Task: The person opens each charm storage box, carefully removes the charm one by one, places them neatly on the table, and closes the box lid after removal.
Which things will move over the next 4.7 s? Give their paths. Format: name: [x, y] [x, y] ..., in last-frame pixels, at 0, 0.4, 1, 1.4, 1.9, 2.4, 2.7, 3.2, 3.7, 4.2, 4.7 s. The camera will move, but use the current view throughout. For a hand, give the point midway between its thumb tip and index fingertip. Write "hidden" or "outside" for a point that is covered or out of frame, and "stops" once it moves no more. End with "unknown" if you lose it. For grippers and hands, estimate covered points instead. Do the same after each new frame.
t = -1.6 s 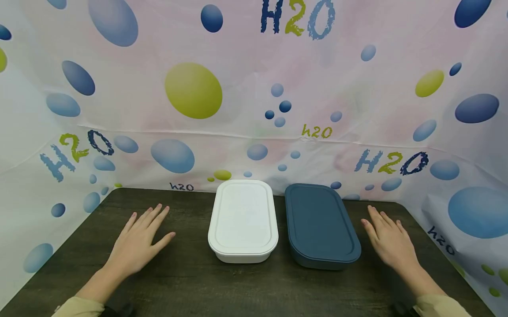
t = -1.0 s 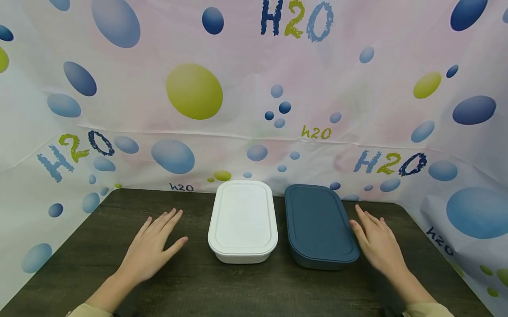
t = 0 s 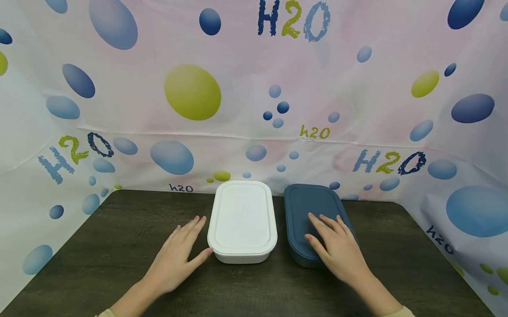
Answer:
white plastic box lid: [243, 217] [243, 217] [243, 217] [243, 217] [243, 217] [244, 217] [243, 214] [241, 209] [232, 204] [222, 203] [210, 209]
left hand: [209, 232] [214, 234] [217, 235] stops
right hand: [307, 227] [284, 231] [268, 236] [265, 240] [264, 241] [264, 241] [264, 239] [263, 233] [263, 219] [254, 217] [240, 218]

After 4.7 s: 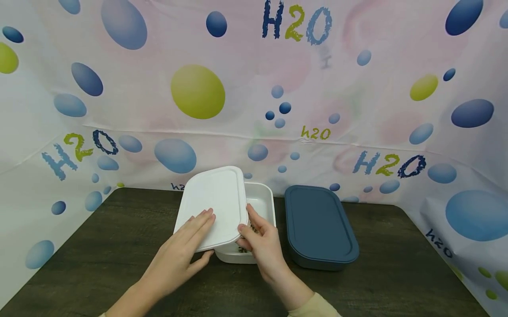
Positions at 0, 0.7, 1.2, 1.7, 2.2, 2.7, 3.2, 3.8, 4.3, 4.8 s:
white plastic box lid: [212, 207] [197, 208] [186, 206] [175, 195] [159, 197] [146, 201] [133, 211] [134, 217] [137, 228] [132, 234]
left hand: [213, 234] [210, 231] [192, 225] [164, 219] [144, 224] [124, 228] [103, 234] [84, 244] [134, 253] [139, 273]
right hand: [242, 216] [227, 215] [216, 207] [186, 237] [164, 243] [162, 247] [165, 244] [164, 243] [163, 247] [158, 250]

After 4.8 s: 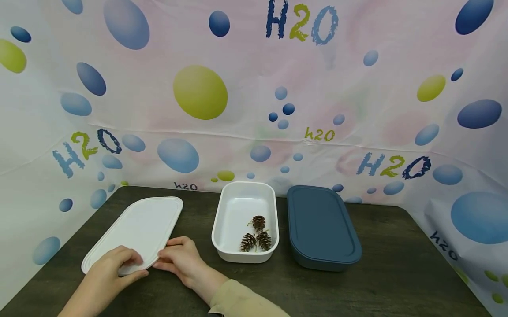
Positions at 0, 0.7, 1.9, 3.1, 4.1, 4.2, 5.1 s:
white plastic box lid: [136, 233] [136, 231] [121, 228] stops
left hand: [143, 271] [138, 270] [126, 264] [146, 245] [198, 241] [204, 240] [255, 247]
right hand: [161, 249] [156, 247] [138, 254] [149, 240] [210, 230] [216, 230] [264, 227]

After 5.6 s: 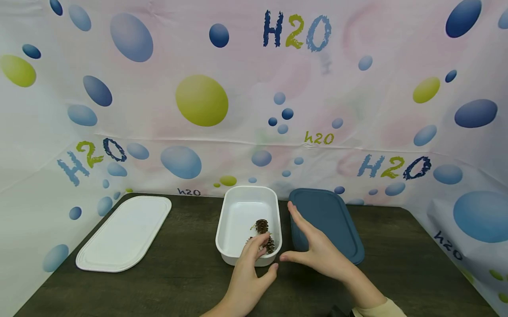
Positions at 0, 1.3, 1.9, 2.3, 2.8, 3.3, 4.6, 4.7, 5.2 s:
left hand: [275, 249] [306, 247] [306, 240] [309, 238] [310, 239] [308, 239] [309, 236] [310, 235] [309, 232]

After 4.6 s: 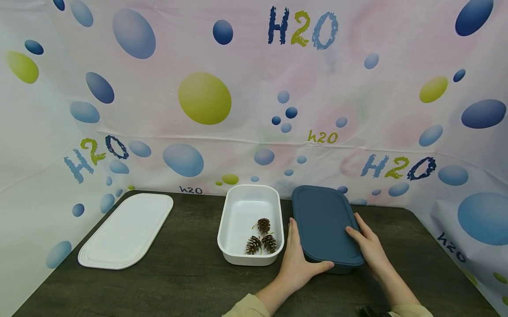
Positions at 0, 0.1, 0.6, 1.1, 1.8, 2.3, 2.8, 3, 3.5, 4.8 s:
dark blue plastic box lid: [326, 224] [327, 223] [328, 218] [328, 215] [326, 211] [322, 211] [318, 212] [314, 212] [310, 212] [290, 195]
left hand: [312, 236] [312, 235] [312, 232] [312, 230] [308, 230] [323, 239] [328, 245] [328, 245] [328, 244] [289, 225]
right hand: [353, 219] [353, 218] [356, 213] [358, 207] [358, 202] [354, 204] [348, 203] [345, 203] [340, 202] [296, 221]

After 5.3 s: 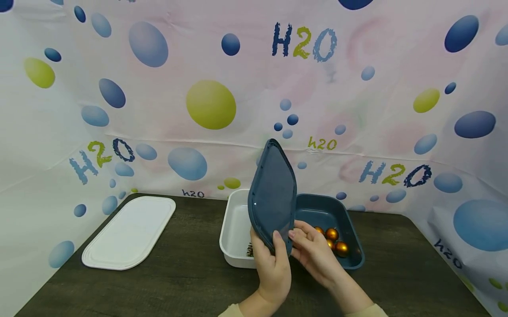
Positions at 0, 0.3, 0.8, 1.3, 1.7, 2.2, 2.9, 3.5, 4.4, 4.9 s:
dark blue plastic box lid: [273, 197] [269, 199] [260, 202] [245, 209] [233, 216] [213, 222] [193, 230] [188, 234] stops
left hand: [268, 222] [262, 219] [230, 218] [207, 218] [195, 222] [173, 229] [153, 243] [148, 247] [142, 250] [141, 251]
right hand: [288, 226] [289, 224] [287, 223] [278, 224] [265, 227] [245, 230] [223, 226] [211, 234] [205, 249] [204, 263]

